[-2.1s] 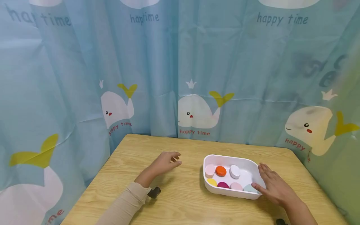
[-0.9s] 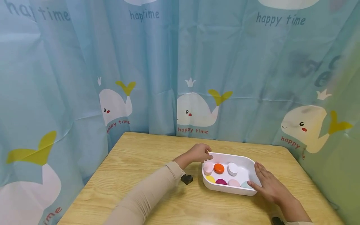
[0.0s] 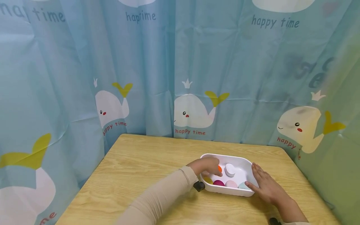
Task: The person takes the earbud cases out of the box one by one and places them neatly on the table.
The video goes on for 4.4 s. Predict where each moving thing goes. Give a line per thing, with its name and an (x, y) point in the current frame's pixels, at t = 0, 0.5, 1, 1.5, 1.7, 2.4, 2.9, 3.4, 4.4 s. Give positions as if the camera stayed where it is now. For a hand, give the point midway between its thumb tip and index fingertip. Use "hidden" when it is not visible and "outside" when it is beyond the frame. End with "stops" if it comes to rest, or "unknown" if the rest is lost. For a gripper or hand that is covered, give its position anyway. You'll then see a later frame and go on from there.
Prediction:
pink oval earbud case: (209, 171) (213, 174) (217, 176) (220, 176) (220, 176) (221, 167) (219, 163) (214, 159) (197, 158)
left hand: (218, 174) (218, 171) (218, 172) (219, 176) (219, 176) (221, 169) (221, 164) (216, 158) (199, 156)

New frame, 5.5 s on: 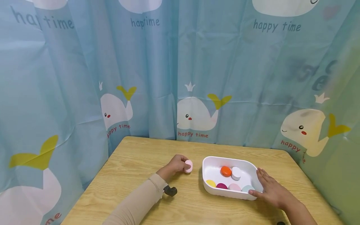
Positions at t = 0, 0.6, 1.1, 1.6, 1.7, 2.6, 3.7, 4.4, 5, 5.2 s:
left hand: (190, 166) (188, 166) (187, 163) (196, 154) (200, 155) (216, 159) (226, 166) (227, 173) (227, 176) (227, 176)

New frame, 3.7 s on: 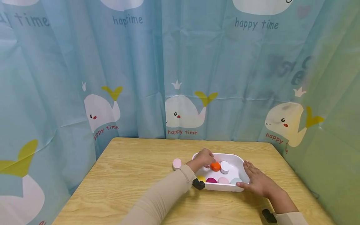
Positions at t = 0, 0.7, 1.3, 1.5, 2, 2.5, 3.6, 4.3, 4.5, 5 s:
orange round earbud case: (215, 166) (218, 167) (218, 168) (218, 168) (217, 169) (213, 165) (200, 160) (180, 158) (176, 159) (169, 161)
left hand: (214, 161) (216, 168) (216, 171) (216, 171) (217, 170) (214, 167) (201, 159) (181, 157) (177, 158) (170, 160)

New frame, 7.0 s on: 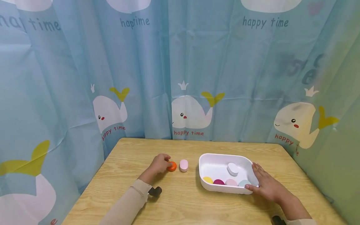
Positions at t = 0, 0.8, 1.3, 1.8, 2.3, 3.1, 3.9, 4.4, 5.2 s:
white oval earbud case: (232, 169) (232, 169) (232, 169) (232, 169) (232, 169) (232, 169) (234, 171) (237, 172) (226, 162)
left hand: (171, 162) (188, 152) (210, 153) (221, 155) (225, 162) (228, 167) (232, 171) (238, 172) (228, 161)

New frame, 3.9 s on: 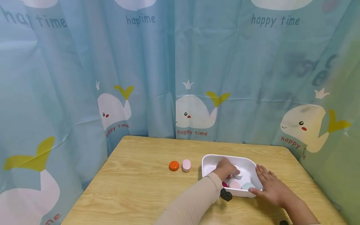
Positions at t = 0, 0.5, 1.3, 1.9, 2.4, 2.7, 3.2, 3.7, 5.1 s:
white oval earbud case: (237, 173) (241, 174) (230, 164) (218, 158) (205, 157) (195, 155) (182, 155) (173, 157) (163, 163)
left hand: (236, 173) (241, 174) (231, 163) (219, 158) (206, 156) (196, 154) (182, 154) (173, 157) (163, 163)

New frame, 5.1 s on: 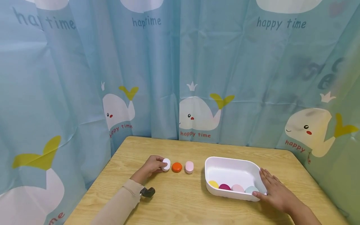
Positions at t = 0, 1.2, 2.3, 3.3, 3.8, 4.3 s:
left hand: (166, 164) (183, 155) (219, 168) (226, 183) unknown

